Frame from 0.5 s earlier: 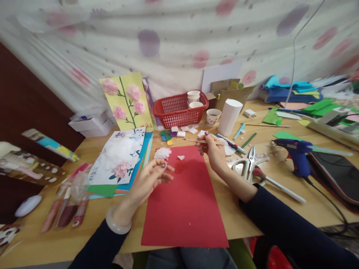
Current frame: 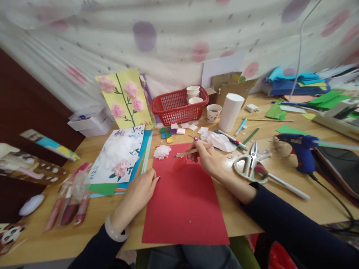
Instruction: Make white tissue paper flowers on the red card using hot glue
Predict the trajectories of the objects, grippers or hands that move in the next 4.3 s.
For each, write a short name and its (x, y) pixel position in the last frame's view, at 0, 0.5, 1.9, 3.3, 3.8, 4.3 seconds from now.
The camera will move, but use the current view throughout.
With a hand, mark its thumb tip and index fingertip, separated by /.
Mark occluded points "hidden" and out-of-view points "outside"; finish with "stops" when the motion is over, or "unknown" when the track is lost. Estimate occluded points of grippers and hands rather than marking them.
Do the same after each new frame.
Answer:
right hand: (194, 136)/(189, 153) (194, 137)/(187, 145) (191, 145)/(185, 144) stops

